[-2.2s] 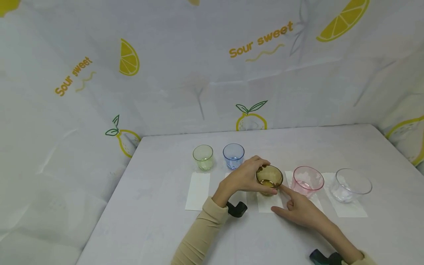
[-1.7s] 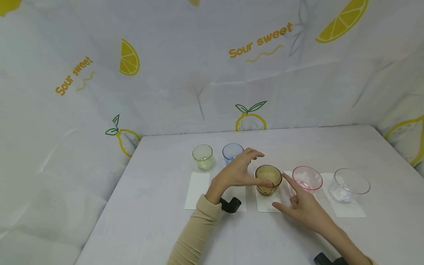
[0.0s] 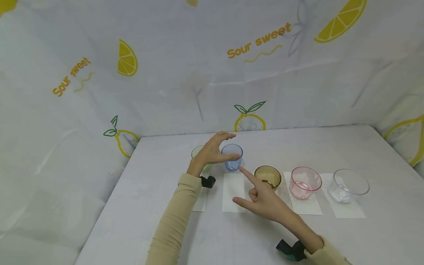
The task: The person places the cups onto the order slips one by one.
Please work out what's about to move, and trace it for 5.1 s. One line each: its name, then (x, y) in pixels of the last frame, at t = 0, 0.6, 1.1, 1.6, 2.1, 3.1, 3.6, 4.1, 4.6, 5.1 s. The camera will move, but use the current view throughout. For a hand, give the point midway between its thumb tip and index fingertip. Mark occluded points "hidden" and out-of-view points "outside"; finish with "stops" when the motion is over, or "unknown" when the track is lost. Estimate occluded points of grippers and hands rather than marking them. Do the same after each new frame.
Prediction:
blue transparent cup: (232, 158) (232, 158) (232, 158) (232, 157) (231, 157) (227, 152) (228, 157) (228, 168) (227, 174) (226, 176)
left hand: (243, 147) (241, 151) (241, 153) (241, 154) (240, 154) (237, 150) (238, 155) (239, 168) (237, 173) (236, 176)
right hand: (241, 185) (240, 191) (242, 194) stops

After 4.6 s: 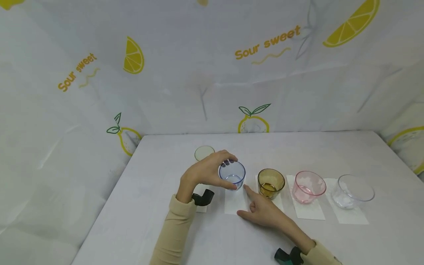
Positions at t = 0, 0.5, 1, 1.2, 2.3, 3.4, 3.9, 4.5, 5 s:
blue transparent cup: (232, 175) (231, 177) (230, 178) (230, 178) (236, 184) stops
left hand: (241, 175) (240, 177) (239, 178) (239, 178) (245, 183) (245, 184) (243, 178) (231, 163) (218, 150)

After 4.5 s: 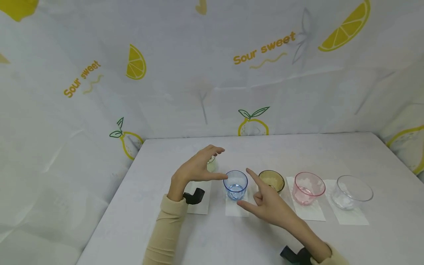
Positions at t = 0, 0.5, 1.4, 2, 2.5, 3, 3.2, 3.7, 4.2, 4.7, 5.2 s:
light green transparent cup: (211, 164) (211, 164) (211, 164) (204, 159) (204, 158) (202, 158) (202, 158) (201, 158) (200, 157) (199, 156) (193, 168)
left hand: (230, 165) (217, 153) (215, 156) (214, 157) (214, 156) (214, 157) (214, 157) (213, 157) (213, 156) (213, 157) (206, 172)
right hand: (246, 188) (228, 185) (208, 194) (209, 196) stops

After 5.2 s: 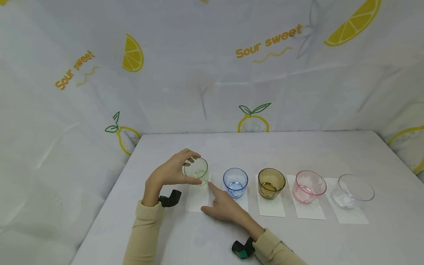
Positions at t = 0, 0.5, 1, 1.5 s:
light green transparent cup: (197, 172) (195, 176) (196, 180) (196, 181)
left hand: (205, 170) (203, 176) (204, 180) (204, 181)

